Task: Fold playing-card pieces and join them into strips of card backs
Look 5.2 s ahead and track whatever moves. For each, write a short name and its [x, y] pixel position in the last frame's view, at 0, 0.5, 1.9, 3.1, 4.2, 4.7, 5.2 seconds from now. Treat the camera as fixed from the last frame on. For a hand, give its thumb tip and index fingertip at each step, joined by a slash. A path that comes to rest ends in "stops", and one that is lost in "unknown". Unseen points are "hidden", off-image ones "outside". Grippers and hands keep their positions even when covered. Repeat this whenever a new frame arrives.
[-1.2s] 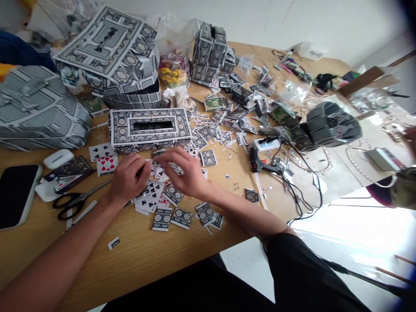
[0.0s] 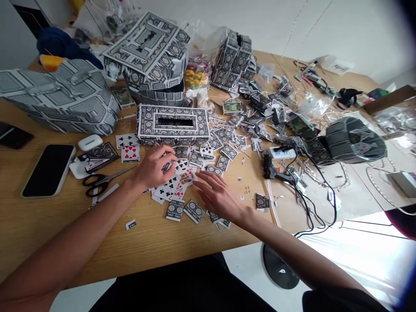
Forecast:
whole playing card with grey back: hidden hidden [184, 165] [174, 175] [169, 149] [162, 152] [156, 152]
left hand: [175, 164]/[178, 163] [159, 157]/[163, 168] [180, 170]/[178, 162] [172, 168]/[172, 167] [166, 154]/[165, 150] [170, 160]/[168, 165] [177, 164]/[187, 159]
right hand: [201, 191]/[191, 182] [183, 208]/[181, 202] [199, 163]/[195, 160] [182, 167]/[184, 168] [210, 154]/[205, 151] [219, 154]/[212, 150] [202, 161]/[201, 152]

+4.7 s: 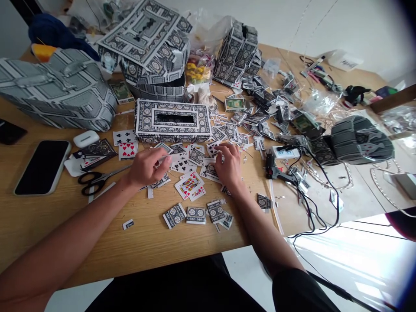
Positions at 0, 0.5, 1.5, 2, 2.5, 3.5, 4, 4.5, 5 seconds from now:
flat rectangular playing-card box with slot: [173, 120] [173, 120] [173, 120] [172, 120] [194, 98] [225, 94] [229, 88] [217, 101] [199, 103]
whole playing card with grey back: [161, 150] [152, 150] stops
left hand: [170, 159]/[167, 163] [177, 162]/[187, 158] [162, 152]/[169, 146] [167, 157]/[172, 158] [164, 149]/[161, 134] [164, 150]/[167, 150] stops
right hand: [221, 153]/[213, 149] [203, 159]/[202, 150] [209, 154]/[210, 143] [184, 137]/[175, 121] [212, 115]/[205, 92] [241, 106]/[235, 79] [247, 106]/[245, 81] [232, 120]/[228, 100] [213, 121]/[208, 102]

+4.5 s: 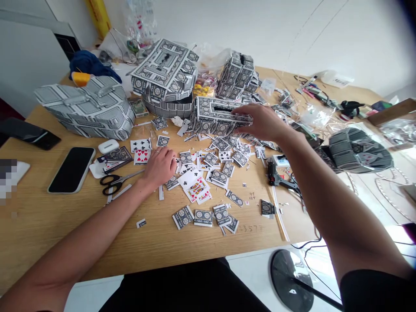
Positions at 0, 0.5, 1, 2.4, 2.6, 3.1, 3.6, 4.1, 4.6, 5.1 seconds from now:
flat rectangular playing-card box with slot: [221, 115] [206, 117] [183, 129] stops
folded card piece: hidden hidden hidden [205, 163] [196, 166] [210, 166] [214, 159] [239, 146] hidden hidden
left hand: [173, 158]/[176, 158] [174, 159]/[176, 158] [178, 161]/[180, 163] [182, 164]/[186, 156] [186, 172]/[193, 165] [185, 171]/[187, 170] [187, 174]/[184, 175] [185, 171]/[185, 174] stops
right hand: [234, 131]/[230, 114] [218, 132]/[214, 116] [191, 145]/[182, 131] [202, 160]/[212, 165] [193, 167]/[201, 169] [202, 165]/[204, 164] [213, 155]/[210, 159] [245, 143]/[238, 139] [235, 161]/[237, 162] [237, 169]/[240, 164]

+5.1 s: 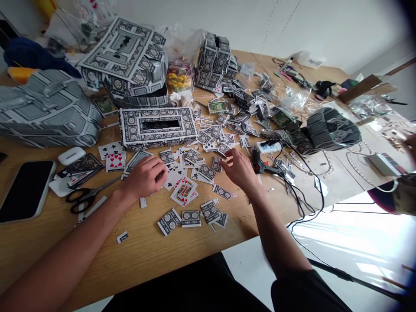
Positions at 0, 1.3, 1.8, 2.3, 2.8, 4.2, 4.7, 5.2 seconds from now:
folded card-back strip: hidden hidden [195, 155] [187, 156] [187, 158] [190, 164] stops
left hand: [166, 171]/[165, 174] [166, 169]/[163, 174] [166, 169]/[165, 172] [165, 168]/[165, 172] [163, 166]/[163, 170] [153, 158]/[149, 166] [98, 170]/[50, 154] [30, 191]/[10, 179]
right hand: [222, 162]/[224, 157] [201, 174]/[196, 163] [193, 160]/[189, 149] [182, 163]/[182, 150] [181, 162]/[180, 152] [184, 163]/[185, 162] stops

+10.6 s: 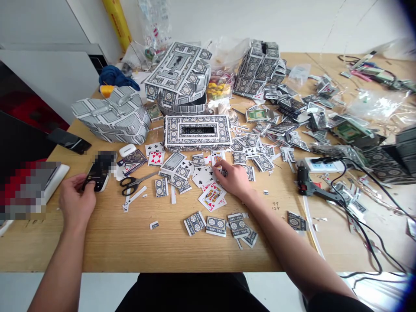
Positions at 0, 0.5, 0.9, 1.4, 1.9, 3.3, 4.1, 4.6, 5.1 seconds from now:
folded card-back strip: [224, 172] [223, 171] [223, 170] [222, 172] [221, 172] [201, 176] [192, 181] stops
right hand: [215, 168]/[215, 168] [215, 168]/[216, 162] [217, 167]/[216, 165] [217, 171]/[215, 168] [217, 170]/[215, 168] [199, 181]/[201, 182] [201, 178]/[205, 183] stops

